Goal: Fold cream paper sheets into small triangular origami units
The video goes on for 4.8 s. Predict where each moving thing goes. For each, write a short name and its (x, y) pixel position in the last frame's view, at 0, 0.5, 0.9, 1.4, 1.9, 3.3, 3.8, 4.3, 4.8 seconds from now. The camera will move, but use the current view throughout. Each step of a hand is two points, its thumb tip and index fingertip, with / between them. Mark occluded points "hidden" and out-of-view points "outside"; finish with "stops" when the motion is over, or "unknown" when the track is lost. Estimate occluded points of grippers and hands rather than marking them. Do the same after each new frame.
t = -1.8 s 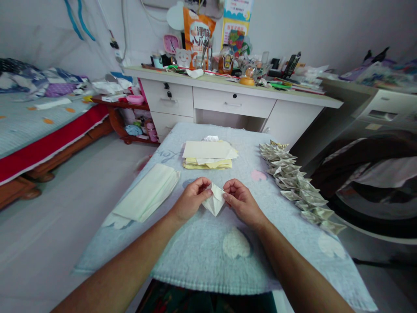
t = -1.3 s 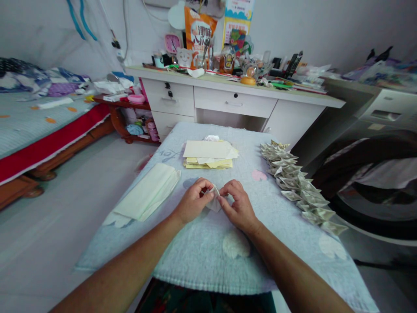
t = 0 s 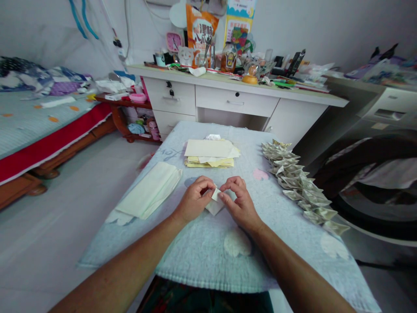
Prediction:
small folded cream paper: (216, 201) (215, 200) (215, 194) (217, 196) (219, 196) (217, 202) (222, 194) (222, 202) (222, 204)
left hand: (214, 190)/(216, 193) (218, 195)/(218, 193) (216, 196)/(216, 185) (214, 196)/(216, 194) (214, 197)/(213, 196) (217, 197)/(216, 196) (221, 203)/(219, 192) (220, 196)/(223, 198) (221, 200)/(221, 201)
right hand: (221, 193)/(220, 192) (221, 195)/(223, 196) (223, 195)/(224, 191) (222, 197)/(223, 196) (220, 200)/(216, 198) (221, 206)/(214, 202) (224, 195)/(224, 197) (223, 196)/(225, 193) (222, 197)/(225, 198)

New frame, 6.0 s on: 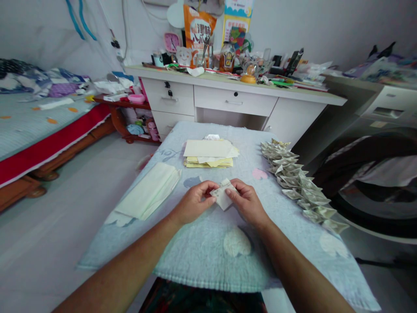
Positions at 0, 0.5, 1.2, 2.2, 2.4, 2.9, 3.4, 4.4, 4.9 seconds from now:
left hand: (217, 198)/(220, 192) (218, 193)/(215, 185) (217, 196)/(216, 195) (210, 197)/(213, 200) (213, 198)/(215, 197) (216, 197)/(215, 186) (218, 194)/(214, 184) (221, 195)/(216, 195) (219, 193)/(216, 198)
right hand: (227, 191)/(225, 194) (228, 187)/(226, 191) (225, 193)/(224, 192) (223, 197)/(219, 195) (224, 194)/(221, 195) (224, 193)/(222, 194) (224, 191)/(229, 177) (225, 189)/(229, 187) (227, 192)/(227, 193)

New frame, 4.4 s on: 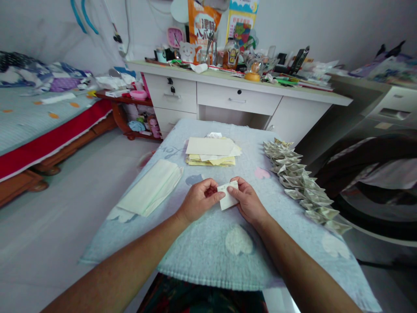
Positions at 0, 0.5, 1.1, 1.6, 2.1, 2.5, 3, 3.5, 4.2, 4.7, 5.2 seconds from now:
small folded cream paper: (228, 196) (228, 198) (227, 198) (227, 196) (228, 195) (227, 196) (224, 199) (220, 196) (220, 198) (221, 198) (216, 191)
left hand: (224, 193)/(219, 194) (222, 192)/(218, 196) (223, 193)/(219, 195) (223, 193)/(218, 192) (221, 191)/(217, 193) (219, 189)/(215, 193) (222, 192)/(218, 192) (222, 191)/(219, 187) (218, 191)/(214, 191) (220, 197)/(218, 196) (215, 185)/(214, 188)
right hand: (229, 188)/(232, 186) (230, 191)/(230, 192) (231, 188)/(227, 194) (231, 188)/(231, 195) (233, 187)/(232, 193) (232, 188)/(231, 193) (226, 192)/(227, 193) (225, 193)/(228, 198) stops

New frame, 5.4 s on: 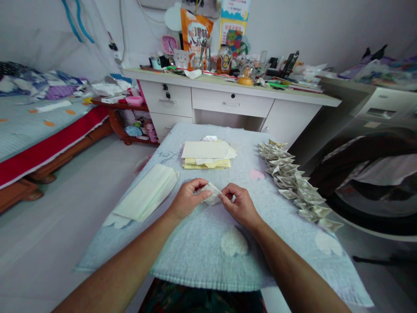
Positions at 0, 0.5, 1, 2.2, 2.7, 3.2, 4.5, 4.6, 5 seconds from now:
left hand: (212, 191)/(210, 191) (215, 200)/(212, 194) (215, 201)/(211, 197) (217, 199)/(217, 190) (214, 193)/(212, 190) (217, 200)/(212, 196) (202, 202)/(208, 199) (204, 204)/(208, 200) (207, 202)/(208, 204)
right hand: (221, 196)/(222, 201) (216, 197)/(220, 202) (222, 192)/(222, 198) (217, 194)/(213, 194) (215, 198)/(216, 202) (223, 188)/(228, 200) (216, 199)/(212, 201) (216, 199)/(213, 202) (222, 202)/(217, 198)

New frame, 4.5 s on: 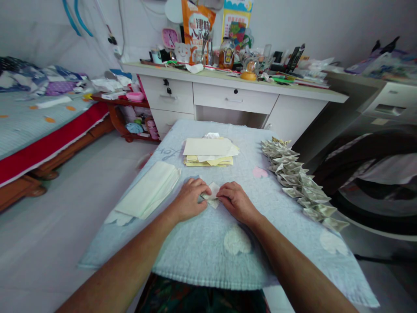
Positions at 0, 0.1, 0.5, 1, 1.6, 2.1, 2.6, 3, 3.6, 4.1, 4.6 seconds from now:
left hand: (205, 200)/(211, 197) (207, 202)/(211, 198) (209, 200)/(210, 202) (207, 196)/(205, 198) (206, 192)/(204, 196) (206, 193)/(203, 196) (204, 192)/(202, 195) (210, 192)/(217, 191) (214, 195)/(217, 190) (209, 193)/(217, 191) (205, 192)/(217, 192)
right hand: (219, 197)/(215, 199) (219, 197)/(215, 200) (225, 200)/(219, 196) (221, 193)/(222, 195) (222, 192)/(224, 195) (221, 192)/(224, 195) (221, 191)/(224, 194) (221, 191)/(224, 194) (217, 193)/(225, 188) (224, 193)/(228, 189) (226, 190)/(227, 189)

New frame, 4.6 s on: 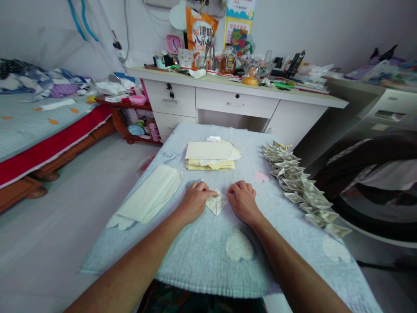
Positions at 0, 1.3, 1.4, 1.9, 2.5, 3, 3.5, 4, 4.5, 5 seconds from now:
small folded cream paper: (217, 203) (225, 194) (225, 194) (223, 193) (220, 201) (221, 206) (220, 205) (219, 209) (219, 206) (218, 203)
left hand: (206, 196)/(219, 196) (220, 198)/(216, 195) (220, 199)/(217, 195) (218, 198)/(213, 195) (209, 201)/(214, 203) (210, 206)/(216, 206) (212, 200)/(215, 202) (208, 213)/(211, 212) (208, 213)/(211, 215) (211, 207)/(210, 213)
right hand: (228, 194)/(228, 193) (227, 193)/(220, 197) (226, 192)/(221, 196) (221, 201)/(223, 192) (229, 202)/(223, 201) (232, 206)/(226, 205) (231, 200)/(225, 205) (231, 211)/(225, 207) (228, 211)/(223, 213) (225, 203)/(227, 206)

